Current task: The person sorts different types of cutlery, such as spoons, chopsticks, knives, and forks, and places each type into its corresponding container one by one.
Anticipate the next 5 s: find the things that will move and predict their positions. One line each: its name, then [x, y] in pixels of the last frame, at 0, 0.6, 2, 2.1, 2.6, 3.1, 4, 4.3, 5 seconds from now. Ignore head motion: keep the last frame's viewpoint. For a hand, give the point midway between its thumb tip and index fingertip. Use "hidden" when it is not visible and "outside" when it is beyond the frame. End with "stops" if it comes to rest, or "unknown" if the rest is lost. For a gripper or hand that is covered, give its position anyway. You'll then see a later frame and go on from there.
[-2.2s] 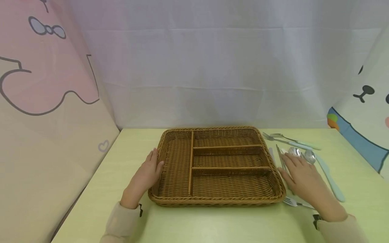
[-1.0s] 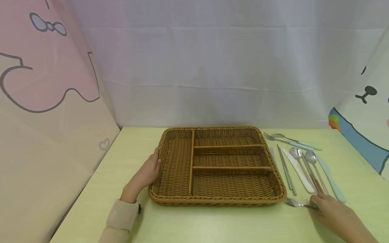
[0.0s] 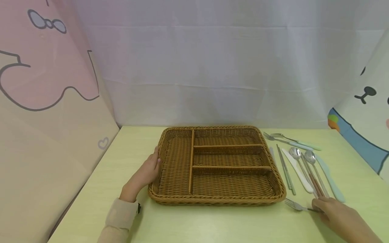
pink-handled fork: [313, 210] [315, 208] [267, 176] [261, 175] [240, 178] [234, 188] [235, 193] [234, 192] [238, 192]
right hand: [317, 216] [321, 215] [275, 179] [270, 178] [247, 179] [239, 187] [236, 193] [238, 191] [253, 170]

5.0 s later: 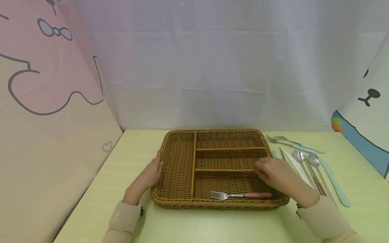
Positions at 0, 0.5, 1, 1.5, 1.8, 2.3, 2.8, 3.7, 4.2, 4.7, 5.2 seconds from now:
silver table knife: [275, 155] [275, 155] [275, 155] [278, 165] [278, 165] [279, 165] [281, 165] [282, 156] [272, 151] [257, 151] [248, 153]
right hand: [256, 173] [277, 160] [280, 167] [278, 169] [276, 170] [277, 169] [280, 169] [281, 156] [273, 152] [259, 151] [251, 151]

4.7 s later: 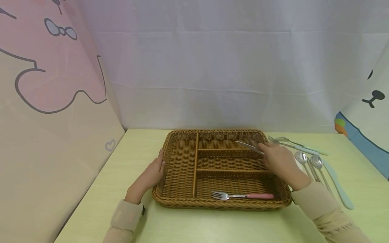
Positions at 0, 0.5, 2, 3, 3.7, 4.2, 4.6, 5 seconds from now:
silver table knife: [260, 151] [250, 154] [235, 166] stops
green-handled metal chopstick: [293, 187] [293, 187] [293, 187] [293, 187] [293, 187] [293, 187] [293, 187] [290, 172]
right hand: [261, 151] [253, 152] [236, 165] [240, 160] [259, 149] [283, 154] [289, 163] [290, 165]

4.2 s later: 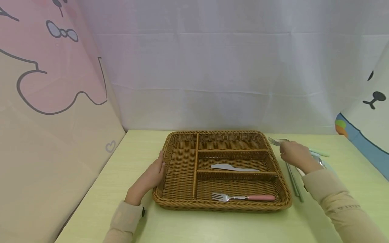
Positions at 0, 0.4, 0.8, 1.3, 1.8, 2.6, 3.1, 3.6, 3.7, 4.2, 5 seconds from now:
green-handled metal chopstick: [291, 175] [291, 175] [290, 173] [287, 169] [285, 168] [285, 163] [287, 156] [284, 148] [282, 147] [269, 140] [253, 137]
right hand: [284, 156] [290, 165] [290, 167] [288, 168] [285, 166] [283, 163] [287, 160] [284, 151] [282, 150] [269, 142] [255, 137]

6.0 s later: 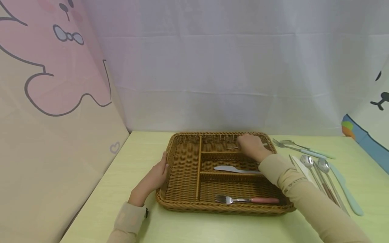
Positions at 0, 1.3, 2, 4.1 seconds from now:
green-handled metal chopstick: [292, 160] [292, 160] [292, 160] [298, 171]
right hand: [242, 146] [251, 144] [281, 147] [297, 171]

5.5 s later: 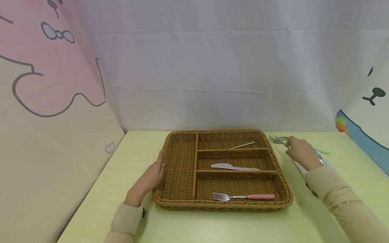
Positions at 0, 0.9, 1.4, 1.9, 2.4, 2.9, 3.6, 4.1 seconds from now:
green-handled metal chopstick: [289, 148] [273, 139] [259, 136] [246, 137] [238, 140] [235, 143] [235, 147] [234, 148]
right hand: [288, 148] [272, 138] [259, 135] [247, 138] [239, 142] [236, 149] stops

